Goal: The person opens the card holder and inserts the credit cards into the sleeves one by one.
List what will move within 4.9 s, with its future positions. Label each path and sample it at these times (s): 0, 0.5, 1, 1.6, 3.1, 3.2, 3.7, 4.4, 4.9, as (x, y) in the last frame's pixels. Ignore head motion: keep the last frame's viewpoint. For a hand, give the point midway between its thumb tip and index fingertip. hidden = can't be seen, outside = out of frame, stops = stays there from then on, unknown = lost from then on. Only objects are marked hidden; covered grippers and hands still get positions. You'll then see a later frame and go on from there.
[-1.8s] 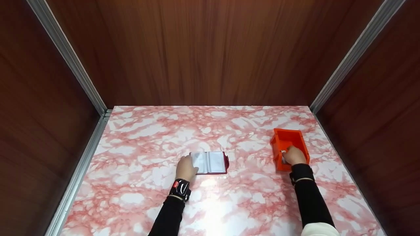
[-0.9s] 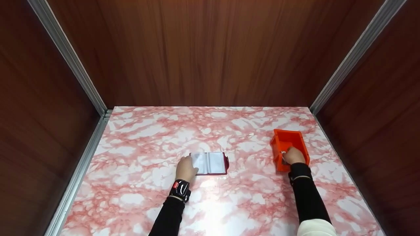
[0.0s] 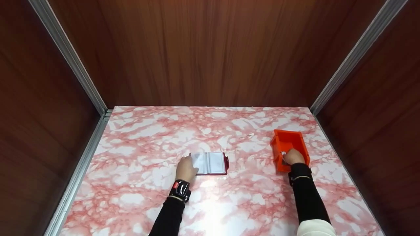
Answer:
white credit card: (284, 157) (285, 156) (284, 155) (284, 155) (291, 137) (288, 136) (270, 134) (247, 140) (237, 144)
right hand: (289, 157) (290, 154) (289, 152) (289, 151) (302, 131) (300, 130) (281, 129) (257, 134) (246, 138)

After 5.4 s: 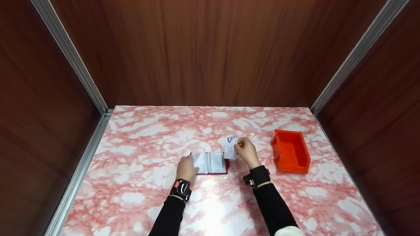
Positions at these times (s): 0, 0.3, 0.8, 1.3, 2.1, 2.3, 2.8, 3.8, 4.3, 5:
white credit card: (230, 147) (228, 150) (222, 153) (217, 157) (212, 160) stops
right hand: (240, 142) (238, 145) (231, 148) (226, 151) (221, 154) (221, 155) (221, 155) (220, 156) (221, 154) (220, 157)

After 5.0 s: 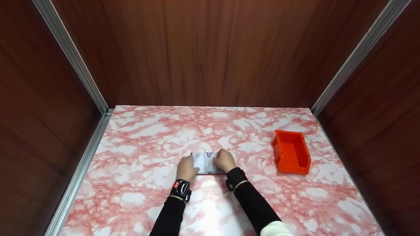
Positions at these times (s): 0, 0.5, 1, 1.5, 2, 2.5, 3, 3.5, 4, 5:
white credit card: (211, 162) (207, 162) (205, 162) (203, 162) stops
right hand: (220, 157) (217, 157) (215, 158) (213, 157) (210, 158) (209, 159) (209, 159) (214, 153) (227, 148) (231, 158)

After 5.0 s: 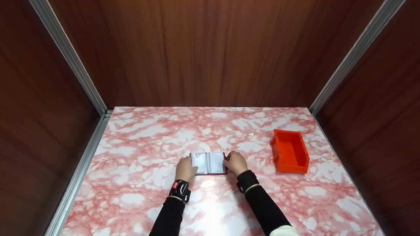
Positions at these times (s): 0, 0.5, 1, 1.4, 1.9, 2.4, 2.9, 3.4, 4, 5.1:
left hand: (198, 162) (198, 162) (198, 162) (196, 162) (195, 161) (195, 162) (196, 161) (196, 158) (203, 154) (222, 158)

